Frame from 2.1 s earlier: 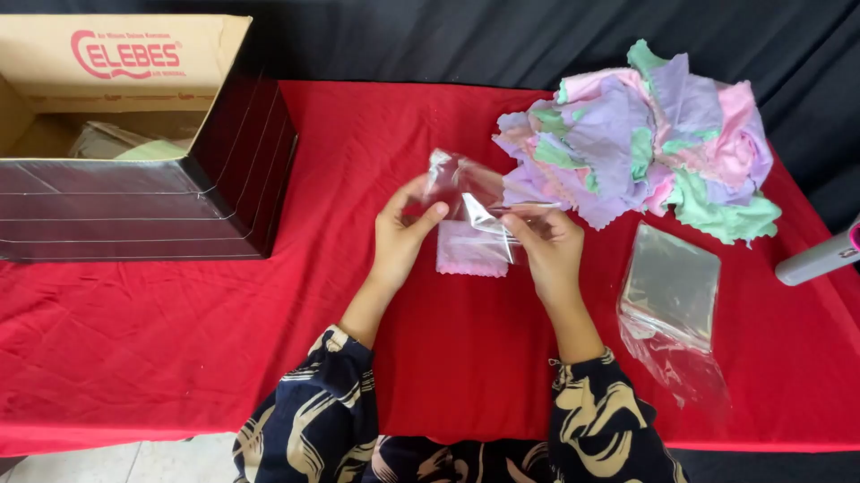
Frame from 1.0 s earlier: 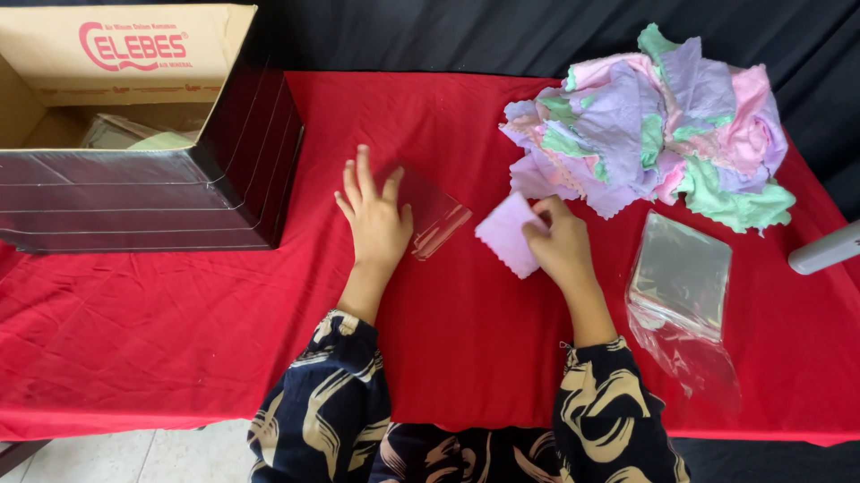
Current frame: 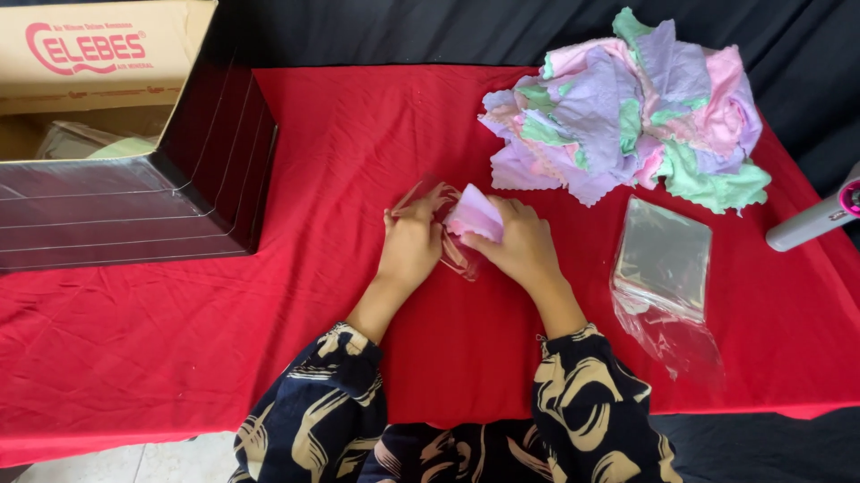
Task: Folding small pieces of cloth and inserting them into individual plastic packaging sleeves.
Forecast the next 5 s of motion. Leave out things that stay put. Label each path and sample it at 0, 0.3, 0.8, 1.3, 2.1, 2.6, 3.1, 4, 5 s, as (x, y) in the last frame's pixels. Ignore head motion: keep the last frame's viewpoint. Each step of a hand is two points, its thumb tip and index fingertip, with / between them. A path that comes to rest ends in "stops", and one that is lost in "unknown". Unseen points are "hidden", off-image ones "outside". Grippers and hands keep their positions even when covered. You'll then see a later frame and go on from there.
clear plastic sleeve: (433, 225) (440, 215) (428, 203) (426, 191) (428, 163) (442, 152) (416, 168) (400, 149) (412, 140)
folded lilac and pink cloth: (474, 216) (481, 216) (471, 228) (475, 221) (467, 208) (452, 218) (432, 219) (442, 203) (438, 207)
left hand: (444, 222)/(439, 204) (459, 247)/(443, 242) (445, 236)/(437, 231) (432, 222)/(429, 221) (455, 213)/(451, 210) (358, 188)/(363, 158) (378, 188)/(409, 159) (380, 187)/(397, 152) (397, 180)/(406, 153)
right hand: (464, 240)/(489, 199) (475, 237)/(493, 197) (469, 243)/(477, 216) (473, 239)/(480, 214) (468, 221)/(467, 205) (451, 231)/(463, 206) (429, 240)/(427, 214) (439, 258)/(411, 217) (457, 234)/(439, 200)

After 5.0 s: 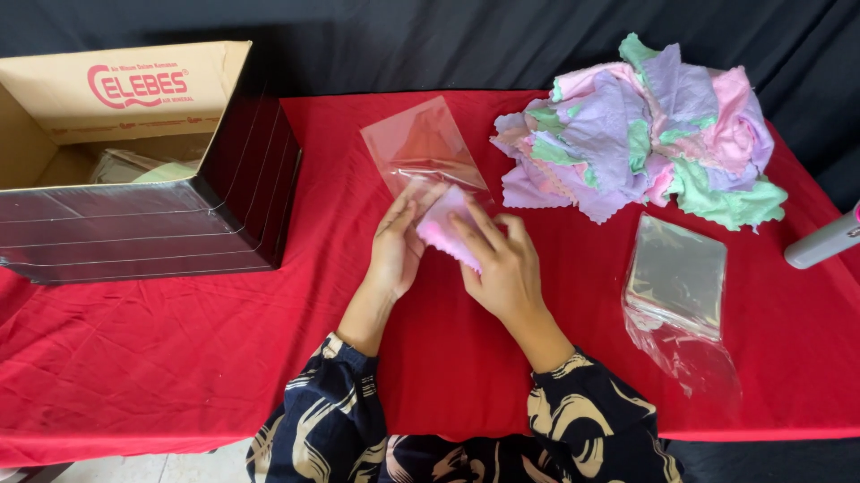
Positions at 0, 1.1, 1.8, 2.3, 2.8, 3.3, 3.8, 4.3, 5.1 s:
clear plastic sleeve: (427, 164) (449, 187) (443, 188) (438, 196) (421, 193) (438, 202) (426, 191) (449, 194) (455, 201)
folded lilac and pink cloth: (451, 227) (478, 214) (465, 216) (457, 216) (452, 229) (461, 226) (447, 209) (458, 203) (462, 202)
left hand: (413, 201)/(422, 176) (428, 206)/(444, 179) (423, 202)/(436, 181) (446, 223)/(437, 188) (434, 215)/(430, 183) (448, 216)/(455, 208) (434, 208)/(444, 205) (461, 220)/(471, 218) (464, 221)/(472, 224)
right hand: (470, 253)/(452, 220) (491, 248)/(466, 205) (470, 250)/(433, 224) (472, 248)/(446, 226) (461, 257)/(449, 230) (489, 243)/(474, 237) (465, 238)/(469, 248) (475, 231)/(481, 246) (478, 231)/(470, 242)

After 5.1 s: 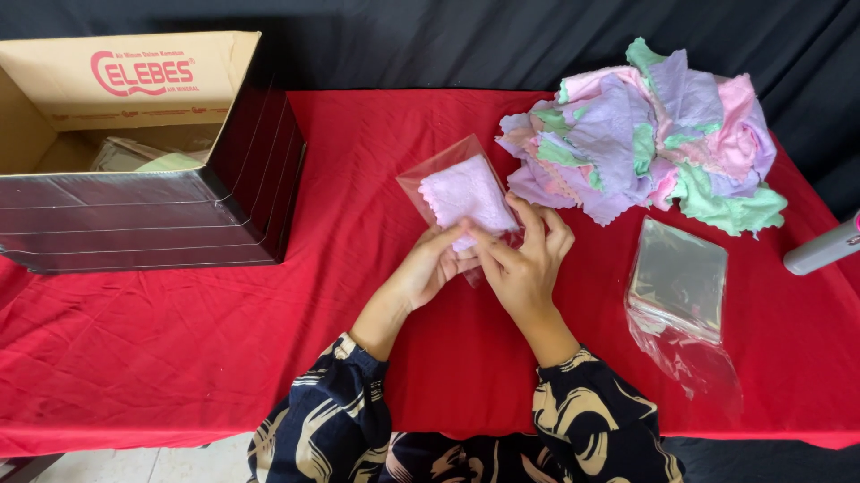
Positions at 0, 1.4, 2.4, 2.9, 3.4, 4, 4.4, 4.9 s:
clear plastic sleeve: (460, 199) (471, 228) (475, 224) (490, 229) (506, 207) (484, 188) (503, 206) (493, 209)
folded lilac and pink cloth: (466, 200) (473, 236) (478, 247) (486, 250) (497, 227) (483, 207) (497, 224) (491, 231)
left hand: (468, 218)/(475, 222) (461, 217)/(453, 191) (466, 215)/(461, 208) (492, 248)/(489, 221) (491, 264)/(485, 236) (473, 246)/(469, 225) (487, 246)/(480, 220) (456, 210)/(456, 209)
right hand: (481, 229)/(474, 240) (498, 222)/(498, 210) (512, 217)/(503, 209) (519, 210)/(507, 209) (538, 201)/(517, 205) (492, 257)/(510, 184) (529, 210)/(511, 200) (545, 200)/(510, 196)

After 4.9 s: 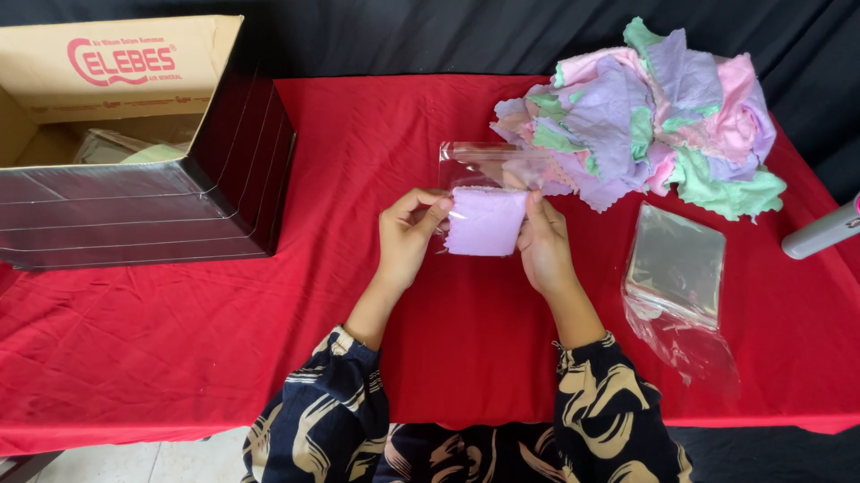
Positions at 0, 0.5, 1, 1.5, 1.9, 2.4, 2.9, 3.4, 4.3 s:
clear plastic sleeve: (486, 199) (468, 213) (471, 222) (472, 224) (468, 215) (474, 210) (310, 113) (157, 135) hidden
folded lilac and pink cloth: (485, 221) (471, 233) (474, 245) (475, 244) (469, 234) (475, 228) (327, 140) (172, 148) hidden
left hand: (448, 201)/(448, 200) (454, 203)/(455, 195) (447, 202)/(450, 200) (472, 219)/(469, 206) (449, 202)/(446, 193) (463, 225)/(417, 161) (300, 121)/(243, 91) (172, 111)/(54, 91) (591, 175)/(611, 159)
right hand: (539, 189)/(504, 185) (504, 208)/(494, 193) (513, 202)/(497, 192) (512, 200)/(503, 190) (513, 199)/(499, 193) (527, 194)/(510, 190) (555, 189)/(517, 180) (541, 192)/(506, 188) (614, 221)/(601, 220)

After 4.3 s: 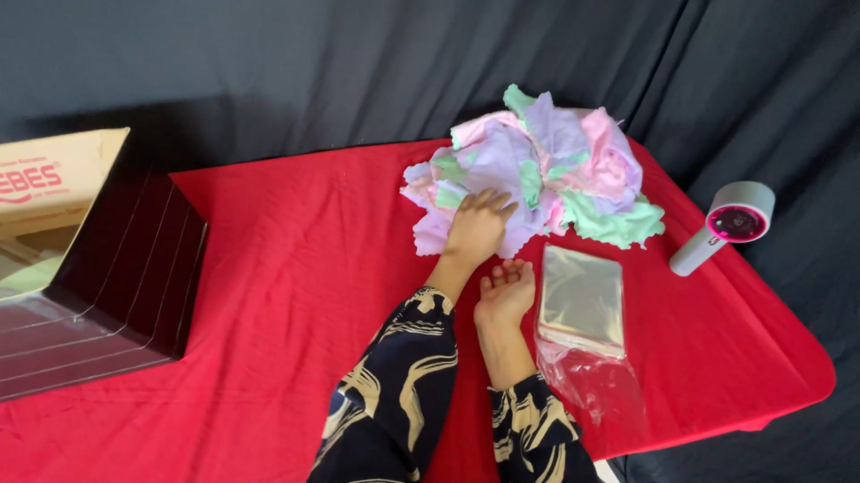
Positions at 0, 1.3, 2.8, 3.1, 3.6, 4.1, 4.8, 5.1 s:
lilac and mint green cloth: (500, 181) (405, 291) (388, 320) (389, 317) (383, 316) (383, 320) (381, 315) (386, 313)
left hand: (501, 225)/(515, 209) (364, 268)/(367, 259) (315, 309)/(324, 292) (327, 325)/(315, 284) (319, 331)/(299, 282) (379, 326)/(374, 293) (315, 293)/(294, 274) (302, 293)/(294, 291)
right hand: (529, 264)/(517, 265) (463, 243)/(451, 244) (453, 288)/(442, 269) (450, 312)/(461, 265) (443, 306)/(462, 248) (369, 315)/(369, 286) (434, 277)/(448, 255) (447, 269)/(456, 264)

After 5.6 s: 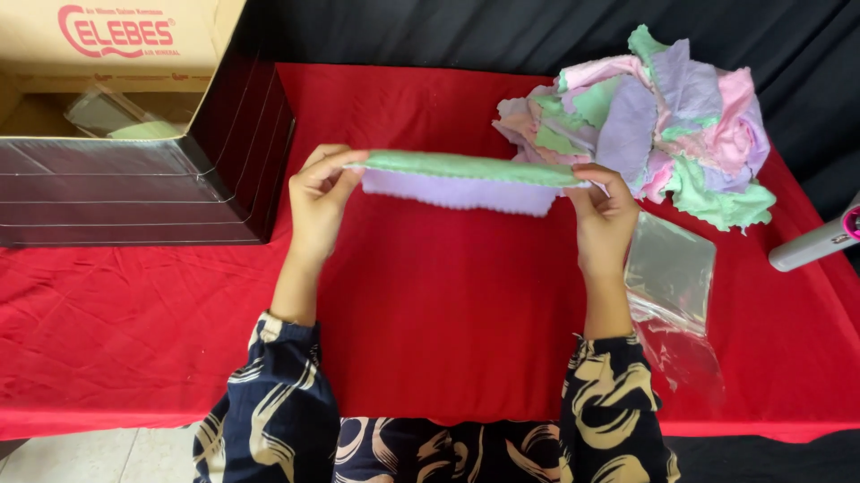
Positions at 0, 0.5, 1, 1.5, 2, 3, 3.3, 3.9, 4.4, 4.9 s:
lilac and mint green cloth: (464, 180) (461, 248) (458, 261) (458, 257) (456, 259) (459, 216) (459, 246) (458, 255) stops
left hand: (364, 166)/(368, 150) (368, 290)/(374, 286) (452, 235)/(455, 207) (435, 236)/(426, 207) (390, 214)/(386, 196) (374, 244)/(378, 235) (375, 290)/(377, 284) (451, 251)/(457, 221) (408, 218)/(394, 195) (386, 238)/(365, 227)
right hand: (572, 185)/(578, 173) (560, 289)/(557, 284) (489, 228)/(500, 187) (474, 230)/(481, 209) (526, 220)/(531, 207) (549, 236)/(543, 232) (547, 286)/(540, 286) (451, 249)/(452, 216) (525, 220)/(536, 212) (530, 213)/(542, 197)

